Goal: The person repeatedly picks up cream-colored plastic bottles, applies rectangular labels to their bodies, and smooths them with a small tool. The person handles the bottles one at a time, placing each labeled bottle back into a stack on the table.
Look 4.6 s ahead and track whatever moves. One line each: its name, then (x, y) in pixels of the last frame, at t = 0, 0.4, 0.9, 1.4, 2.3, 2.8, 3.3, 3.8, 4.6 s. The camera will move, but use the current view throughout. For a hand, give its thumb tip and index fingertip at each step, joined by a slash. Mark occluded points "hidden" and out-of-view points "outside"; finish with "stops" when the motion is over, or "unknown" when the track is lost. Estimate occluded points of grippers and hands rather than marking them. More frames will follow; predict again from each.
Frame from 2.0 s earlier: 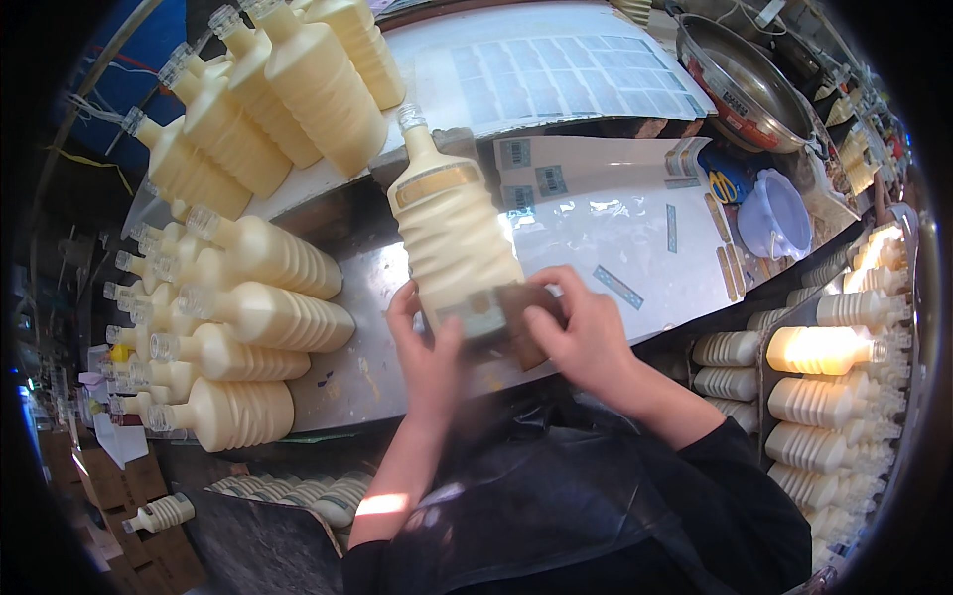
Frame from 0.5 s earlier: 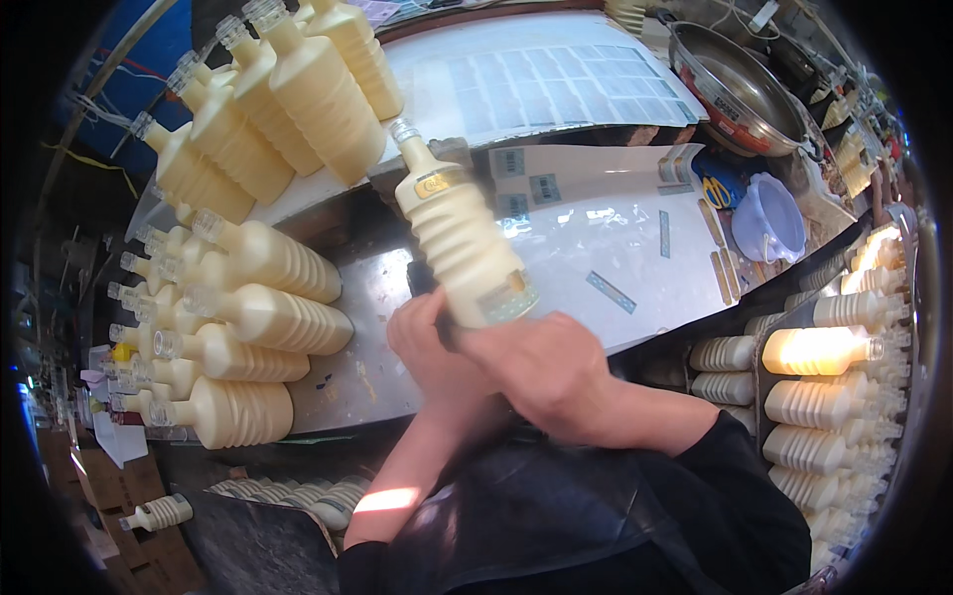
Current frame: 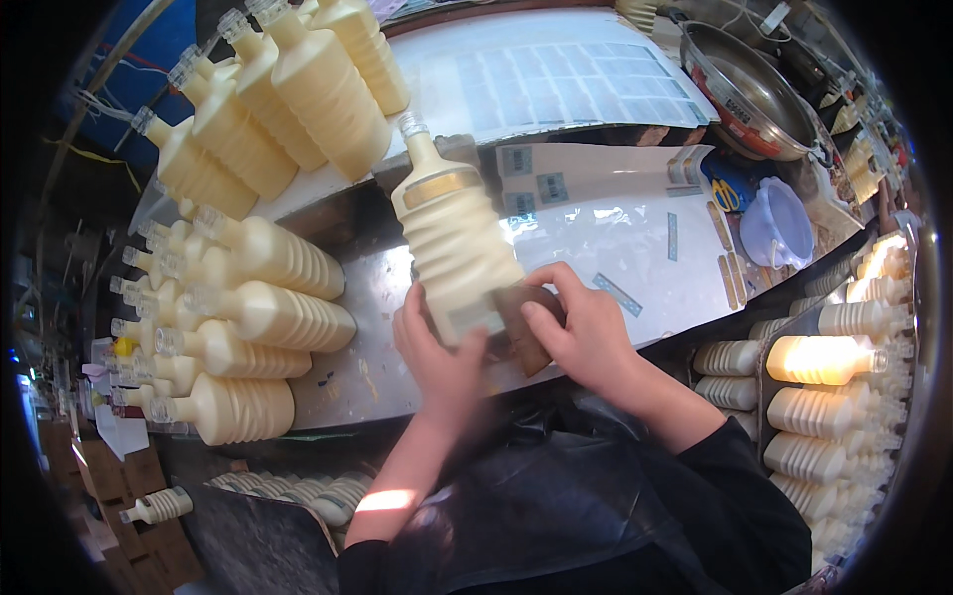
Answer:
flat brown scraper: (526, 326) (544, 307) (545, 310) (539, 315) (528, 323) (541, 307) (535, 321) stops
left hand: (480, 325)/(420, 285) (432, 312)/(414, 282) (443, 311)/(418, 281) (444, 308)/(429, 283) (463, 310)/(420, 277) (425, 310)/(416, 280) (437, 309)/(422, 280) (445, 310)/(429, 279) (455, 314)/(426, 287)
right hand: (529, 307)/(535, 283) (549, 290)/(554, 271) (550, 296)/(552, 273) (511, 360)/(490, 335) (532, 301)/(544, 288) (544, 300)/(552, 271) (545, 311)/(543, 285) (517, 368)/(490, 345) (547, 305)/(555, 288)

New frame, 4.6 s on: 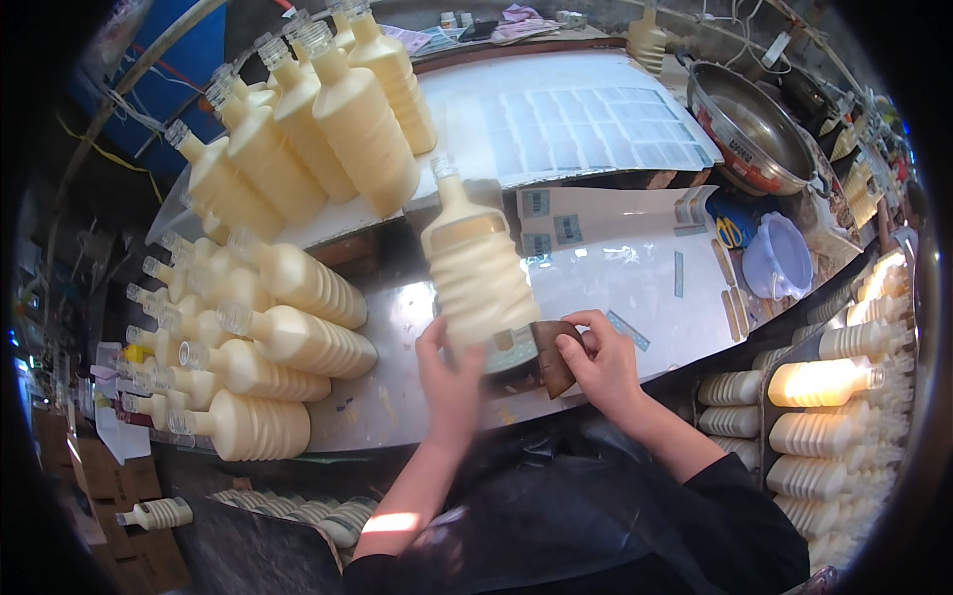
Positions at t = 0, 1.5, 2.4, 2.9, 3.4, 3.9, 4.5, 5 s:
flat brown scraper: (555, 356) (572, 325) (622, 382) (644, 407) (604, 344) (546, 263) (539, 296) (540, 293)
narrow blue-gray label strip: (627, 330) hidden (610, 347) (614, 362) (453, 231) (462, 230) stops
left hand: (474, 347)/(446, 321) (490, 360)/(471, 322) (490, 369)/(470, 326) (489, 369)/(441, 309) (435, 267)/(416, 234) (431, 240)/(423, 233) (428, 243)/(421, 233) (426, 246)/(422, 233)
right hand: (561, 340)/(568, 324) (533, 274)/(508, 270) (626, 394)/(625, 363) (613, 357)/(609, 359) (519, 241)/(484, 239) (528, 243)/(492, 236) (490, 230)/(491, 229) (488, 231)/(492, 229)

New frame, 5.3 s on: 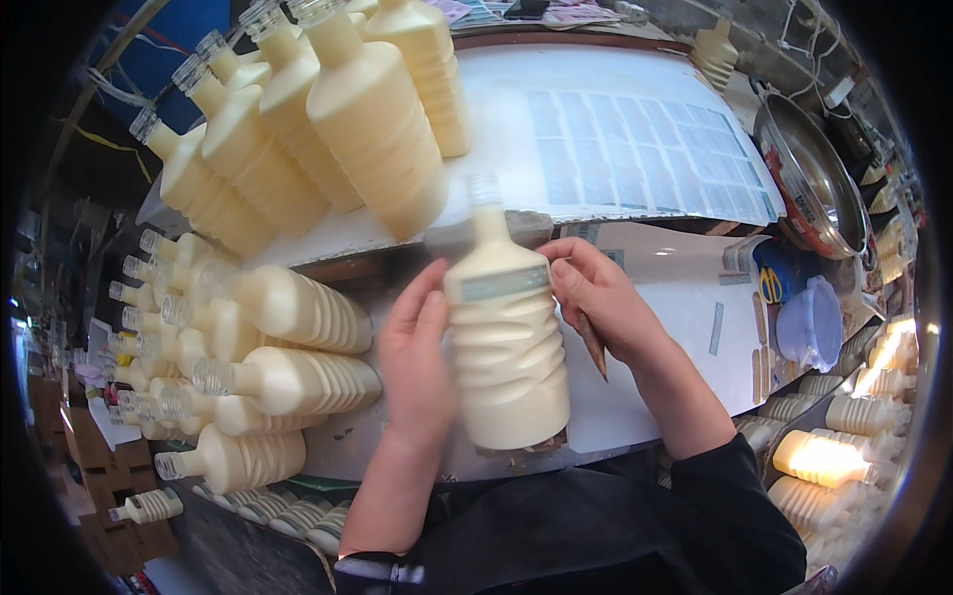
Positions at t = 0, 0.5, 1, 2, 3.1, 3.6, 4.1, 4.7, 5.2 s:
flat brown scraper: (591, 341) (583, 346) (601, 343) (593, 399) (575, 357) (571, 358) (583, 397) (581, 411) (569, 355)
narrow blue-gray label strip: (503, 283) (509, 282) (511, 281) (501, 285) (485, 287) (489, 288) (481, 289) (473, 291) (484, 290)
left hand: (434, 291)/(445, 267) (462, 285)/(454, 265) (476, 306)/(447, 272) (494, 336)/(453, 282) (434, 291)/(431, 270) (443, 290)/(435, 271) (491, 349)/(429, 282) (485, 349)/(440, 282) (422, 288)/(430, 275)
right hand: (548, 264)/(537, 262) (539, 273)/(541, 262) (561, 262)/(550, 259) (554, 325)/(546, 298) (529, 274)/(531, 263) (524, 275)/(530, 264) (561, 306)/(538, 276) (561, 325)/(549, 275) (521, 270)/(537, 263)

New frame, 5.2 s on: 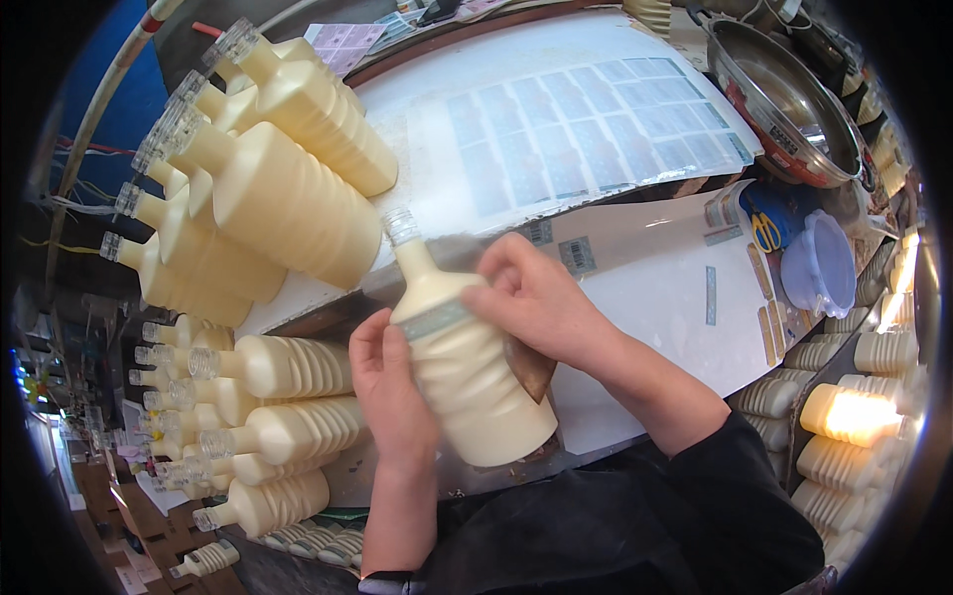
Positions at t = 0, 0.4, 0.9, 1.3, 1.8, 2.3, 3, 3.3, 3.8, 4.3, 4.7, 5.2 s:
flat brown scraper: (533, 367) (533, 367) (556, 397) (565, 377) (563, 359) (548, 357) (559, 339) (547, 355) (543, 354) (479, 250) (473, 241) (442, 243)
narrow blue-gray label strip: (436, 318) (436, 319) (435, 317) (454, 308) (462, 307) (460, 309) (455, 308) (458, 311) (455, 314) (450, 309) (460, 308) (453, 312)
left hand: (379, 329)/(388, 313) (395, 327)/(390, 312) (409, 358)/(389, 321) (469, 363)/(407, 324) (451, 354)/(409, 318) (413, 318)/(416, 303) (400, 317)/(412, 300) (404, 313)/(414, 300) (400, 315)/(412, 303) (367, 321)/(410, 299) (415, 320)/(416, 298) (491, 362)/(421, 311)
right hand: (462, 295)/(485, 279) (468, 293)/(487, 279) (518, 309)/(493, 287) (523, 306)/(491, 280) (510, 283)/(503, 268) (487, 282)/(496, 269) (495, 264)/(495, 262) (482, 280)/(485, 272) (479, 280)/(484, 275) (478, 240)/(466, 208) (475, 235)/(477, 190) (454, 247)/(443, 195)

